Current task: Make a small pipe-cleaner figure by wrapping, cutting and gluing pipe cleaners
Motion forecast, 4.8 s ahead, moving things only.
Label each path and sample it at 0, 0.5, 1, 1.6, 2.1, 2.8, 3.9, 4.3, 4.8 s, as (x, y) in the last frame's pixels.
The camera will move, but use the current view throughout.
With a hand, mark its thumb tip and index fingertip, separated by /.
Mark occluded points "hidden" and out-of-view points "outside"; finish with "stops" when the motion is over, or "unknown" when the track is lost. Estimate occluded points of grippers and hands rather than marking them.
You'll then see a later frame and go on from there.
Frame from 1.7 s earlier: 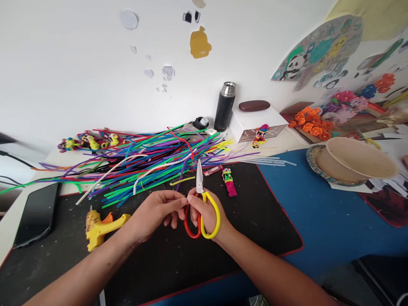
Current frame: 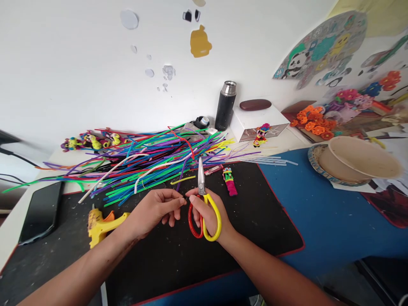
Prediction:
scissors with red and yellow handles: (203, 202) (199, 205) (200, 204) (201, 206) (201, 205) (204, 202) (200, 215) (193, 226) (188, 224)
long black pipe cleaner: (186, 202) (185, 206) (187, 205) (185, 204) (186, 204) (176, 204) (168, 206) stops
left hand: (190, 199)/(183, 208) (192, 208)/(182, 217) (191, 206)/(187, 214) (181, 204)/(182, 204) (183, 204)/(183, 205) (175, 203)/(175, 207) (171, 198)/(169, 206) (170, 194)/(168, 202) (173, 194)/(171, 202)
right hand: (189, 194)/(187, 197) (183, 200)/(187, 204) (186, 198)/(189, 203) (186, 198)/(190, 202) (186, 198)/(190, 202) (189, 197)/(194, 201) (182, 215)/(186, 217) (189, 234)/(178, 224) (170, 222)/(175, 226)

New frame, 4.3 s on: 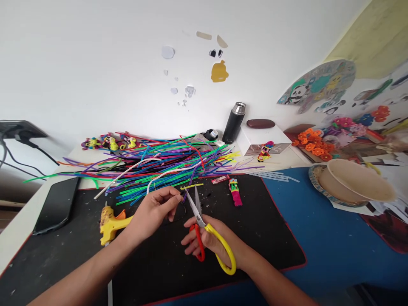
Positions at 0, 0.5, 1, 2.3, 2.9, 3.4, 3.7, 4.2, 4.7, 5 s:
scissors with red and yellow handles: (204, 229) (198, 228) (196, 225) (193, 223) (197, 228) (203, 224) (205, 227) (228, 221) (271, 199) (271, 198)
small black pipe-cleaner piece: hidden hidden hidden hidden hidden hidden (188, 182) (208, 170) (227, 192) (225, 189)
left hand: (185, 196)/(181, 204) (188, 196)/(184, 204) (180, 199)/(180, 204) (177, 199)/(175, 208) (185, 201)/(180, 212) (191, 198)/(187, 208) (186, 186)/(186, 192) (208, 171)/(206, 176) (223, 194)/(226, 191) (223, 190)/(225, 192)
right hand: (203, 233)/(188, 227) (184, 222)/(185, 228) (180, 223)/(184, 229) (174, 230)/(183, 233) (180, 222)/(186, 234) (187, 214)/(191, 228) (193, 222)/(190, 236) (213, 215)/(209, 225) (257, 188)/(251, 198) (256, 189)/(253, 198)

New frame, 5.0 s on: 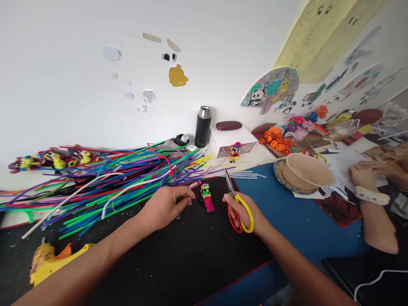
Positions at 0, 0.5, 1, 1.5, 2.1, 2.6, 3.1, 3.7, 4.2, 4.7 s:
scissors with red and yellow handles: (235, 201) (223, 210) (209, 229) (201, 243) (229, 202) (227, 206) stops
small black pipe-cleaner piece: (193, 197) (180, 214) (177, 211) (188, 217) (174, 208) (166, 210) (156, 210) (172, 211) (180, 207) (157, 203)
left hand: (190, 199)/(194, 201) (183, 212)/(181, 218) (183, 211)/(173, 237) (191, 214)/(189, 225) (177, 208)/(174, 212) (166, 209)/(165, 220) (157, 206)/(148, 230) (170, 210)/(172, 211) (177, 206)/(179, 207) (157, 202)/(154, 207)
right hand: (223, 193)/(223, 202) (209, 202)/(211, 212) (199, 221)/(193, 234) (198, 243)/(180, 251) (224, 204)/(225, 197) (231, 206)/(231, 200) (185, 212)/(185, 220) (180, 176)/(188, 193) (183, 176)/(184, 190) (167, 191)/(171, 197)

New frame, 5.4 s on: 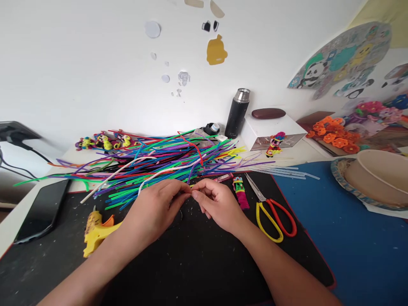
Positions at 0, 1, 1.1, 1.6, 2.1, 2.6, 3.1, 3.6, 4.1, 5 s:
pink lighter: (223, 178) (223, 178) (223, 178) (223, 178) (223, 178) (220, 180) (218, 180) (202, 187) (188, 194) (172, 211)
small black pipe-cleaner piece: (192, 192) (191, 190) (189, 190) (190, 191) (190, 191) (157, 171) (154, 172) (156, 172) (166, 177) (178, 186)
left hand: (188, 192)/(190, 195) (187, 192)/(186, 197) (186, 191)/(185, 196) (186, 193)/(186, 198) (186, 193)/(185, 198) (156, 172)/(152, 177) (151, 173)/(150, 178) (154, 171)/(154, 178) (165, 175)/(165, 182) (181, 185)/(176, 191)
right hand: (191, 192)/(192, 195) (193, 188)/(195, 194) (194, 186)/(195, 192) (191, 189)/(194, 195) (191, 189)/(193, 197) (209, 183)/(207, 187) (226, 180)/(222, 181) (199, 184)/(200, 190) (180, 188)/(186, 193) (171, 194)/(183, 208)

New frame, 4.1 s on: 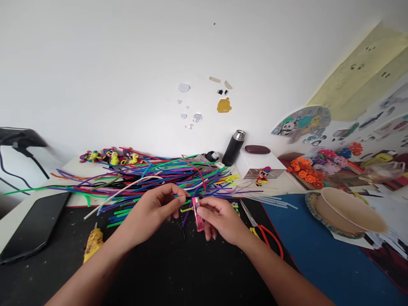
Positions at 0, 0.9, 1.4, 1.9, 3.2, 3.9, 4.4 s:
pink lighter: (198, 214) (186, 229) (179, 207) (163, 193) (184, 208) (196, 218) (198, 208)
small black pipe-cleaner piece: (187, 198) (193, 206) (175, 188) (159, 175) (182, 192) (188, 198) (189, 199)
left hand: (189, 196)/(184, 202) (198, 205)/(190, 211) (181, 186)/(174, 192) (166, 176)/(157, 182) (181, 190)/(178, 194) (191, 194)/(186, 199) (194, 196)/(187, 202)
right hand: (195, 208)/(195, 213) (186, 213)/(190, 228) (192, 207)/(195, 223) (288, 119)/(283, 135) (177, 207)/(172, 213) (188, 207)/(180, 217) (193, 202)/(192, 220)

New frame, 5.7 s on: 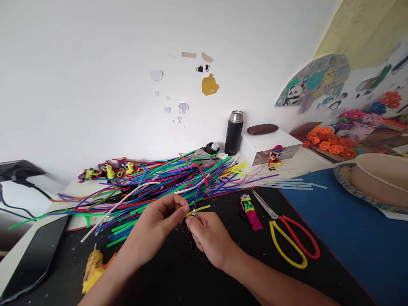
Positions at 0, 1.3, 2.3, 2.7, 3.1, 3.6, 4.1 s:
pink lighter: (194, 216) (199, 210) (205, 203) (207, 201) (207, 202) (205, 203) (195, 214)
right hand: (182, 216)/(199, 232) (193, 203)/(199, 224) (192, 203)/(197, 211) (194, 201)/(203, 210) (193, 202)/(204, 210) (193, 201)/(202, 212) (189, 209)/(197, 229)

